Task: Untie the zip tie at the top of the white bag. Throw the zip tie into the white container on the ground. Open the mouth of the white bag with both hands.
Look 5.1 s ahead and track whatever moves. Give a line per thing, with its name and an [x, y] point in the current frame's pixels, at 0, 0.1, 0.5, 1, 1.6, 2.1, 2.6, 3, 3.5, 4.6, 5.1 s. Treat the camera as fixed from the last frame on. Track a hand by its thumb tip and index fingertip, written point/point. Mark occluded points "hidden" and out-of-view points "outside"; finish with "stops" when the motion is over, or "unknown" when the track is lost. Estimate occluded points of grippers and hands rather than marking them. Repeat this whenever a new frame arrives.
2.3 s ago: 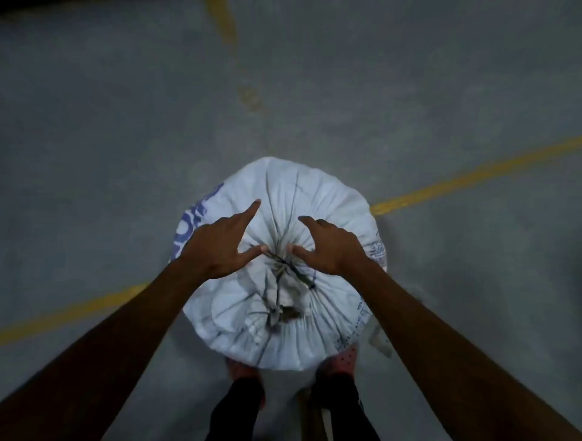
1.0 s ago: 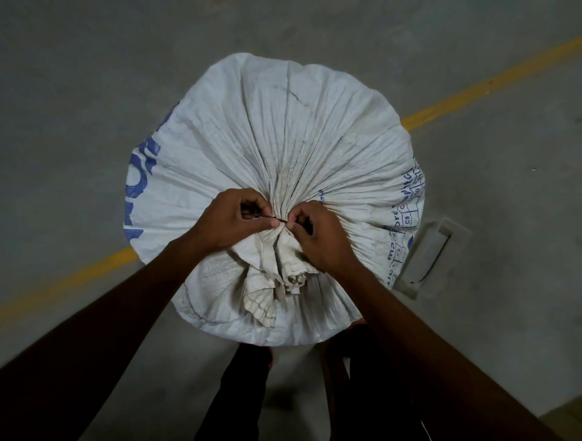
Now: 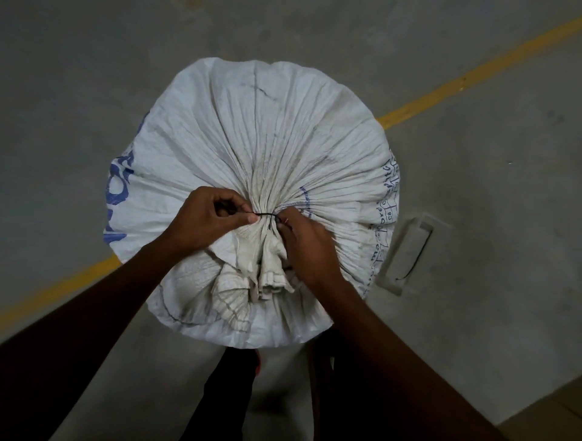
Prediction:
black zip tie: [266, 215] [269, 214] [328, 215] [330, 215] [410, 205] [486, 257] [440, 275] [405, 265] [421, 264] hidden hidden
left hand: [261, 217]/[249, 214] [263, 218]/[252, 212] [264, 216]/[254, 212] [316, 182]/[307, 180] [405, 164]/[399, 170] [455, 230]/[446, 232] [437, 249]/[433, 246] [412, 245]/[408, 243] [420, 249]/[422, 239] [280, 187]/[266, 95] [221, 264]/[222, 225]
right hand: [282, 224]/[280, 222] [291, 221]/[289, 221] [323, 219]/[322, 221] [332, 209]/[335, 204] [400, 210]/[397, 211] [500, 258]/[501, 240] [457, 269]/[456, 269] [414, 261]/[414, 261] [429, 268]/[435, 261] [315, 210]/[320, 108] [260, 302]/[253, 226]

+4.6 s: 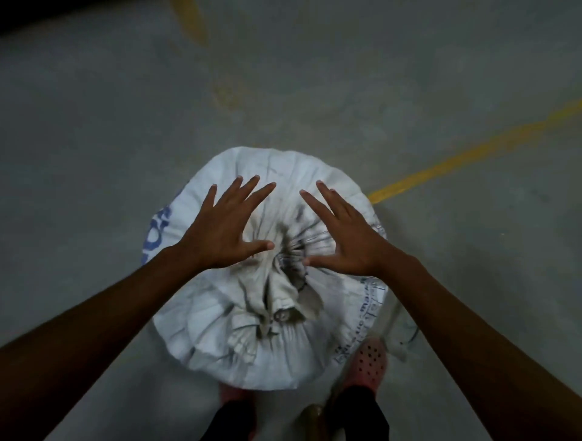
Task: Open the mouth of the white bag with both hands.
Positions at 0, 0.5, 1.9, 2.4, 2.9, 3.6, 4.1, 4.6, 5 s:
white woven sack with blue print: [266, 266] [282, 255] [283, 262] [289, 259] [287, 254] [280, 257] [278, 254] [278, 255] [283, 255]
left hand: [276, 243]/[271, 183] [228, 299]/[233, 271] [251, 202]/[234, 213] [238, 275]/[230, 259] [274, 284]/[253, 283] [252, 342]/[239, 338] [253, 319]/[246, 306] [272, 321]/[255, 308] [258, 339]/[249, 324]
right hand: [300, 261]/[306, 192] [255, 333]/[256, 273] [244, 282]/[243, 272] [276, 302]/[266, 263] [306, 292]/[298, 261] [286, 294]/[282, 256] [291, 294]/[289, 284] [294, 318]/[301, 291] [285, 343]/[280, 311]

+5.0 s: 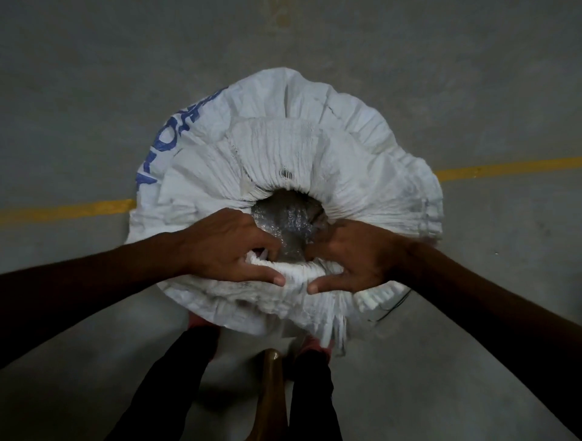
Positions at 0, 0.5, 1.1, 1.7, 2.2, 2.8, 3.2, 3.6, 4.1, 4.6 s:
white woven sack with blue print: [286, 206] [287, 204] [284, 198] [284, 181] [279, 178] [276, 188] [278, 198] [277, 196] [276, 188] [275, 182]
left hand: [285, 276]/[269, 259] [270, 303]/[259, 276] [275, 212]/[274, 182] [257, 111]/[255, 94] [270, 185]/[271, 158] [237, 267]/[220, 252] [242, 270]/[241, 278] [251, 288]/[239, 271] [251, 186]/[245, 113] [237, 173]/[225, 89]
right hand: [306, 288]/[302, 256] [311, 307]/[299, 267] [318, 210]/[303, 177] [337, 154]/[329, 100] [309, 183]/[309, 127] [332, 277]/[312, 256] [322, 289]/[303, 282] [313, 282]/[304, 271] [323, 180]/[316, 125] [327, 170]/[339, 95]

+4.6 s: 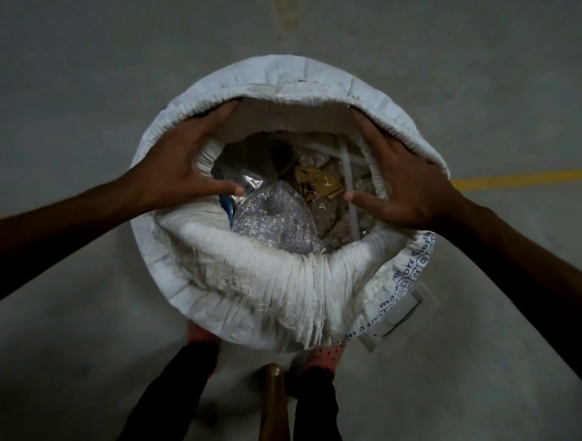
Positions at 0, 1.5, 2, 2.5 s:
white woven sack with blue print: [287, 204] [284, 222] [287, 220] [290, 219]
right hand: [345, 192]/[360, 112] [328, 331]/[363, 331] unknown

